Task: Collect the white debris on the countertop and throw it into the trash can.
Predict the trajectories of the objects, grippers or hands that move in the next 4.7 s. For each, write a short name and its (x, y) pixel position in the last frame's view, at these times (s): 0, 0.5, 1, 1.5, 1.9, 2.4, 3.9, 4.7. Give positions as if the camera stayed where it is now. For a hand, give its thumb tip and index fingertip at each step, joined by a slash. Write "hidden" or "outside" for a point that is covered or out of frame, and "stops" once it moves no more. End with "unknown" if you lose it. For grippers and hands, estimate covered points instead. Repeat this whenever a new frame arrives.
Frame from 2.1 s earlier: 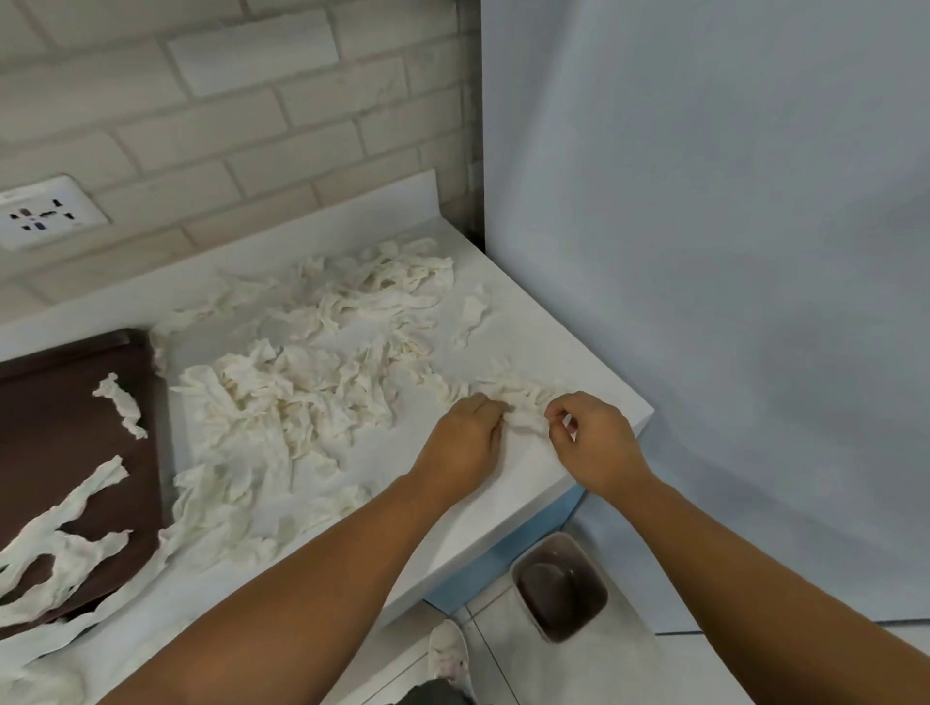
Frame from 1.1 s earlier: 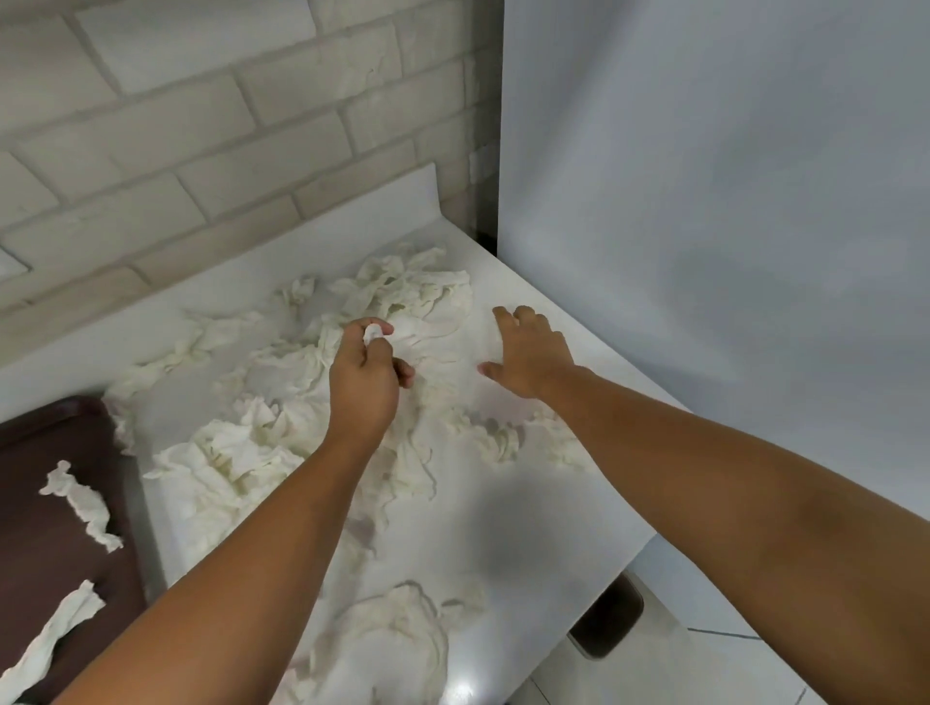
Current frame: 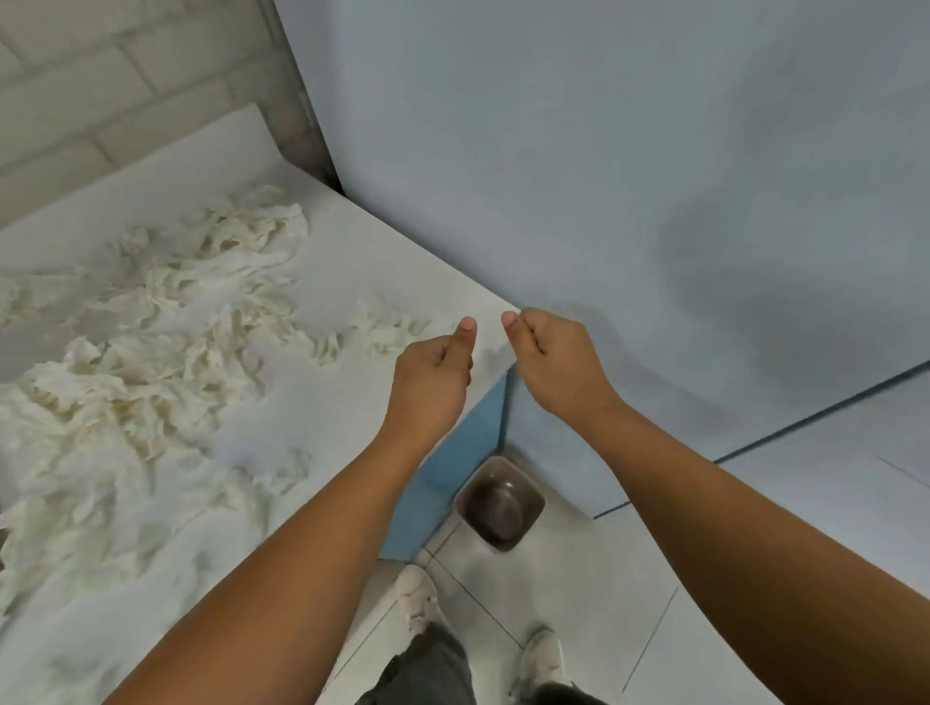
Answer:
curved white tissue strip: hidden hidden (479, 525) (496, 492) stops
small crumpled white tissue scrap: hidden (545, 494) (545, 526) (522, 513) (499, 517) hidden (486, 513) (486, 513)
ragged white tissue scrap: (286, 472) hidden hidden hidden hidden hidden (264, 456) (34, 311)
twisted white tissue scrap: (315, 345) (315, 345) (315, 345) (315, 345) (315, 345) (315, 345) (315, 345) (281, 331)
left hand: (465, 316)/(460, 377) (506, 483)/(503, 501) (492, 521)/(491, 516) (461, 509)/(471, 499) (475, 507)/(476, 501) (513, 493)/(508, 479) (259, 454)/(279, 442) (80, 318)/(94, 296)
right hand: (511, 313)/(527, 357) (551, 486)/(538, 494) (540, 525)/(536, 515) (523, 515)/(519, 504) (505, 514)/(510, 496) (538, 509)/(541, 485) (310, 392)/(292, 366) (297, 337)/(284, 333)

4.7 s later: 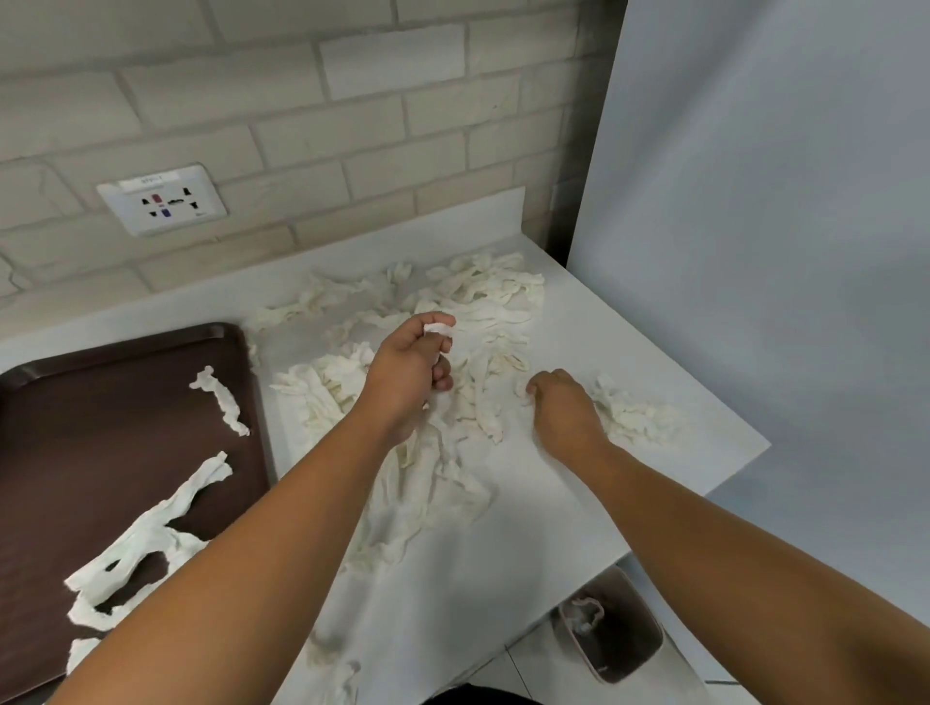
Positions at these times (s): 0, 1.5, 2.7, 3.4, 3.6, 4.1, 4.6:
ragged white tissue scrap: (436, 333) (774, 571) (614, 644) hidden hidden hidden hidden
twisted white tissue scrap: (526, 388) (856, 560) (672, 690) (620, 645) (617, 642) hidden hidden
left hand: (435, 341)/(456, 329) (750, 536)/(763, 532) (616, 653)/(609, 625) (586, 641)/(592, 632) (595, 635)/(600, 625) (683, 638)/(690, 616) (797, 587)/(799, 548)
right hand: (551, 400)/(534, 392) (835, 560)/(836, 552) (663, 689)/(666, 684) (612, 649)/(623, 636) (617, 650)/(628, 636) (705, 665)/(708, 640) (838, 607)/(831, 574)

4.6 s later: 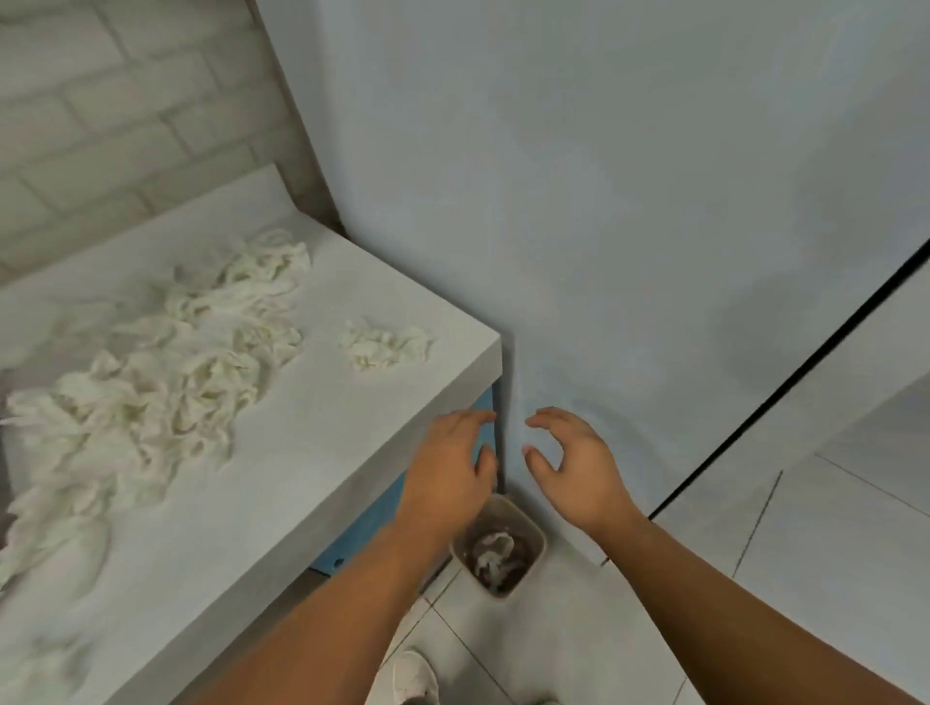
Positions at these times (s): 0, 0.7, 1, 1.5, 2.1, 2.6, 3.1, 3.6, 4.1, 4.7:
thin white tissue scrap: hidden (383, 352) (378, 342) (277, 284) (214, 304) (231, 289) hidden hidden hidden (496, 544)
short white tissue strip: (413, 345) (413, 345) (413, 345) (413, 345) (368, 310) (371, 294) (482, 344) hidden hidden (548, 589)
left hand: (486, 444)/(490, 412) (372, 366)/(375, 339) (369, 347)/(368, 341) (255, 286)/(274, 285) (237, 303)/(226, 306) (255, 269)/(258, 291) (390, 317)/(394, 360) (499, 476)/(491, 522) (495, 529)/(487, 556) (496, 520)/(500, 536)
right hand: (528, 450)/(527, 426) (411, 369)/(411, 348) (418, 345)/(414, 332) (377, 342)/(371, 325) (345, 297)/(344, 281) (360, 246)/(338, 254) (470, 334)/(456, 333) (528, 487)/(550, 521) (536, 519)/(539, 542) (550, 582)/(544, 572)

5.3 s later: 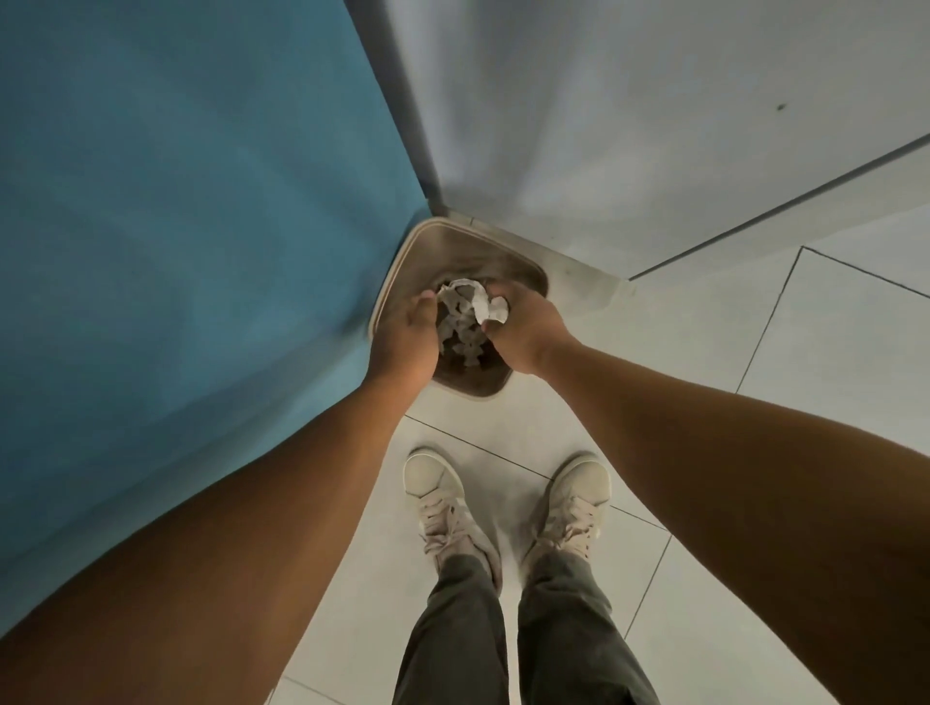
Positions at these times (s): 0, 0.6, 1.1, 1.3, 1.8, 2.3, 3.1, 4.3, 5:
left hand: (426, 290)/(433, 297) (527, 173)/(507, 137) unknown
right hand: (483, 321)/(484, 292) (668, 264)/(644, 185) unknown

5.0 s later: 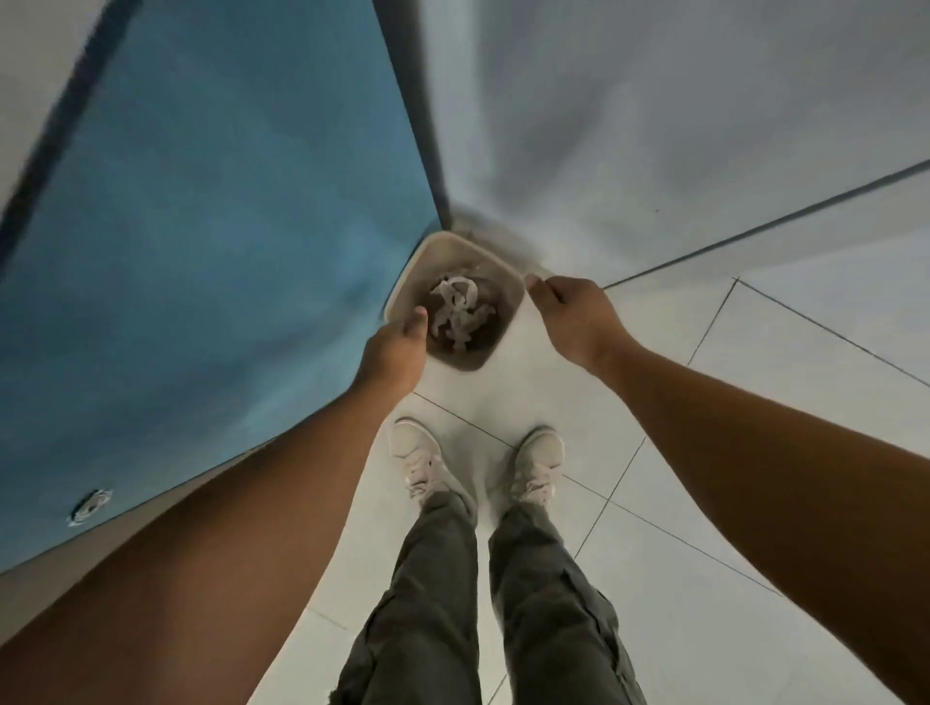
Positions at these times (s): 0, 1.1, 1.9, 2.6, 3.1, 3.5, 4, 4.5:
left hand: (419, 307)/(420, 345) (425, 314)/(423, 295) (448, 274)/(446, 211) unknown
right hand: (534, 277)/(554, 318) (475, 303)/(474, 285) (532, 280)/(520, 224) unknown

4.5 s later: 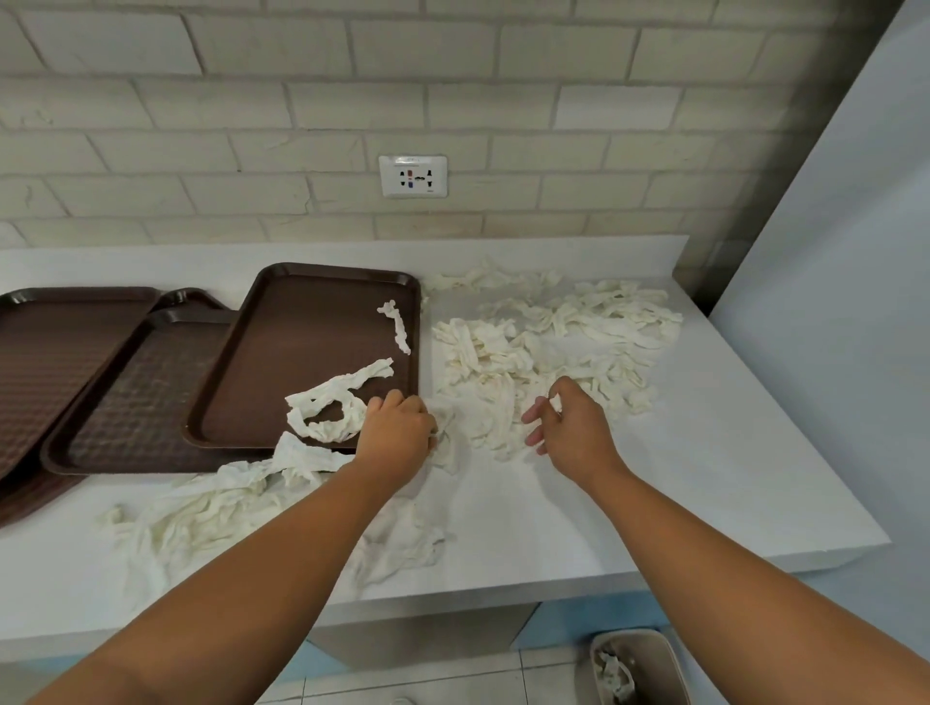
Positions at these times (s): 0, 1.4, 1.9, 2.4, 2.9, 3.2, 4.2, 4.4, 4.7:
long white tissue strip: (437, 440) (617, 548) (734, 576) (723, 660) (670, 675) (662, 680) hidden hidden hidden
crumpled white tissue piece: (554, 404) (708, 540) (769, 649) outside hidden hidden (671, 697) hidden hidden
left hand: (435, 433)/(429, 427) (608, 550)/(594, 515) (734, 544)/(725, 576) (737, 677)/(734, 671) (673, 675)/(641, 698) (671, 679)/(655, 693) (633, 668)/(640, 662) (646, 676)/(651, 668) (709, 689)/(736, 680)
right hand: (546, 408)/(543, 409) (706, 543)/(688, 543) (824, 610)/(807, 621) outside outside outside (671, 703)/(670, 692) outside/(682, 699) outside/(739, 701)

